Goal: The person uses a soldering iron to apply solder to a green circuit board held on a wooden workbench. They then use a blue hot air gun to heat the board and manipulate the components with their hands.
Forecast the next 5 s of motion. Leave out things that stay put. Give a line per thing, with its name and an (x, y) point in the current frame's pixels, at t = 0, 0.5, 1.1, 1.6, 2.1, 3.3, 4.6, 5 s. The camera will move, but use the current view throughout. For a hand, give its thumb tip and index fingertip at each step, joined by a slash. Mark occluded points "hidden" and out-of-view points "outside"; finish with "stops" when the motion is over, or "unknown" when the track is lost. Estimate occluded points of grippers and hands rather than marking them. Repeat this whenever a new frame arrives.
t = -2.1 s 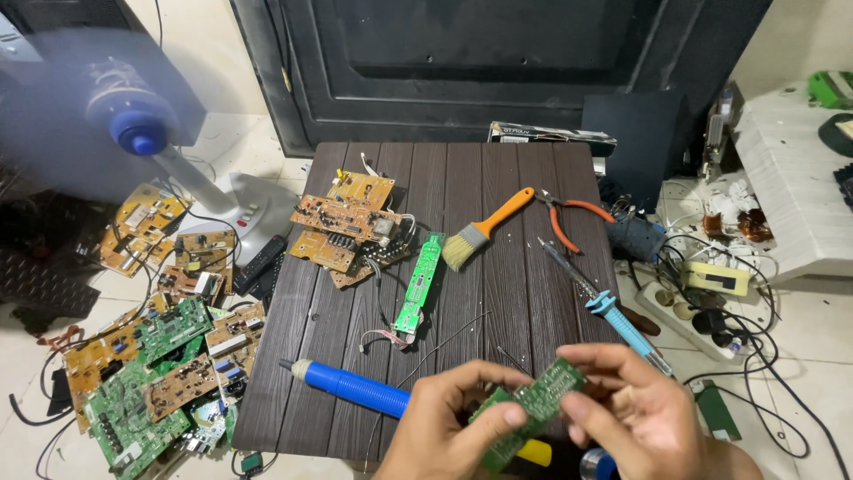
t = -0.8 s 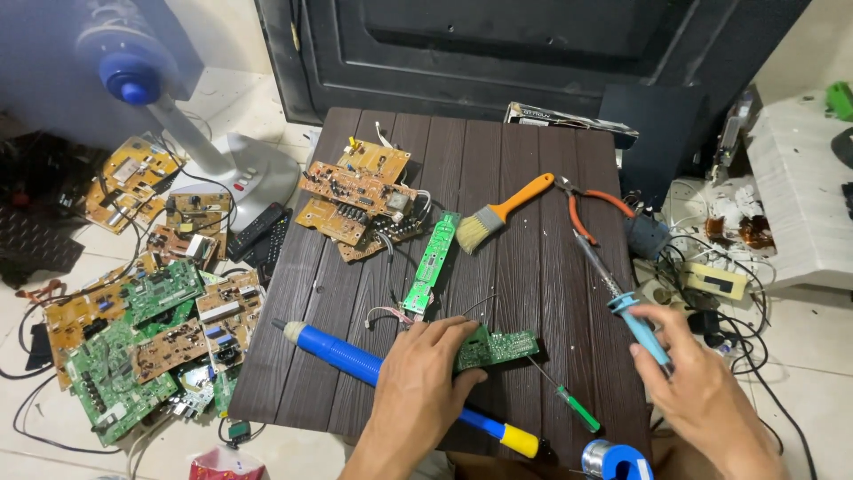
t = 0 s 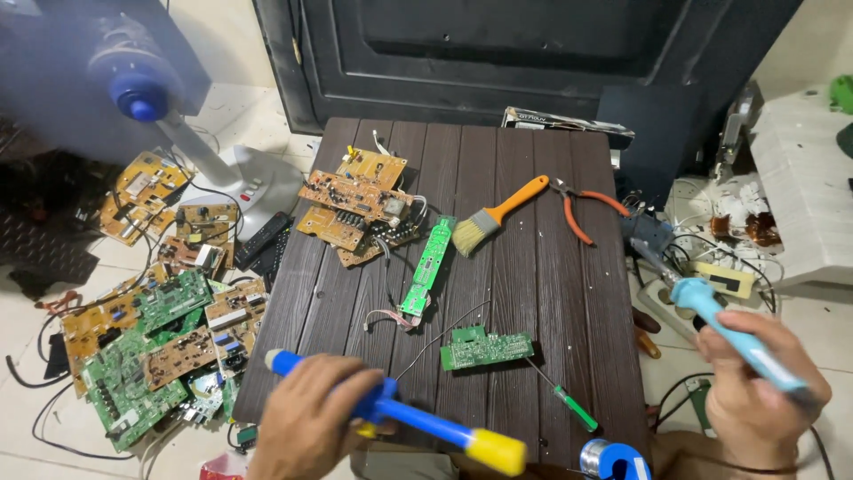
blue and yellow desoldering pump: (386, 407) (190, 329) (289, 335) (304, 322) (315, 323) (344, 324) stops
light blue soldering iron: (698, 299) (631, 315) (613, 314) (609, 321) stops
left hand: (389, 416)/(375, 374) (139, 391)/(201, 278) (298, 334)/(296, 316) (326, 310)/(316, 316) (351, 303)/(331, 316) (385, 304)/(360, 315) stops
right hand: (709, 330)/(725, 318) (685, 305)/(661, 309) (661, 286)/(637, 303) (659, 294)/(634, 310) stops

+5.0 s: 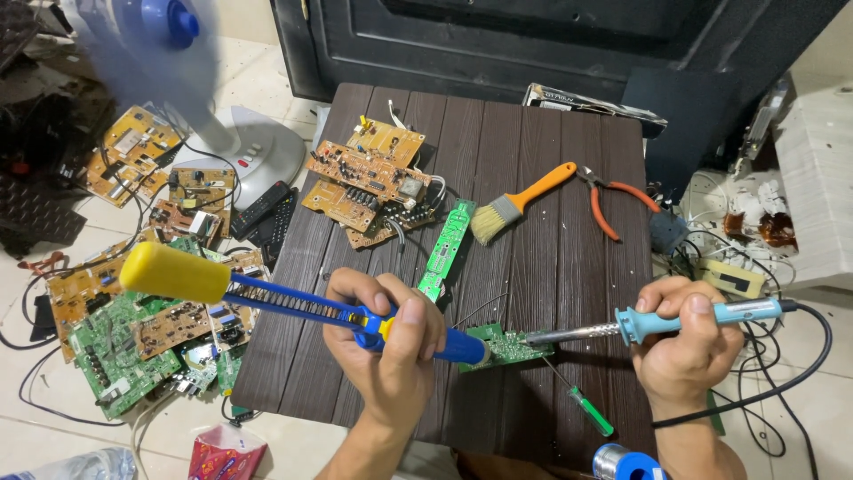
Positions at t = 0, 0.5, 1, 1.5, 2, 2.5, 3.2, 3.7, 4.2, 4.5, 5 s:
blue and yellow desoldering pump: (367, 325) (367, 325) (370, 325) (373, 327) (385, 340) stops
left hand: (412, 302)/(381, 312) (415, 300)/(383, 312) (417, 302)/(384, 312) (427, 312)/(390, 310) (441, 337)/(430, 325) (443, 351)/(429, 336) (433, 344)/(428, 337) stops

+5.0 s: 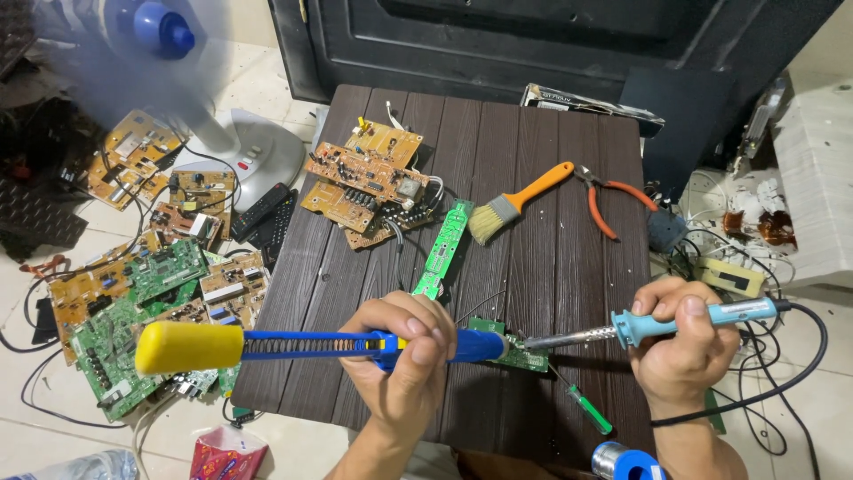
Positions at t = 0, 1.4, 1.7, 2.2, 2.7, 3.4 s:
left hand: (428, 342)/(421, 337) (445, 340)/(428, 340) (446, 340)/(429, 341) (448, 341)/(431, 339) (452, 339)/(434, 341) (456, 332)/(434, 340)

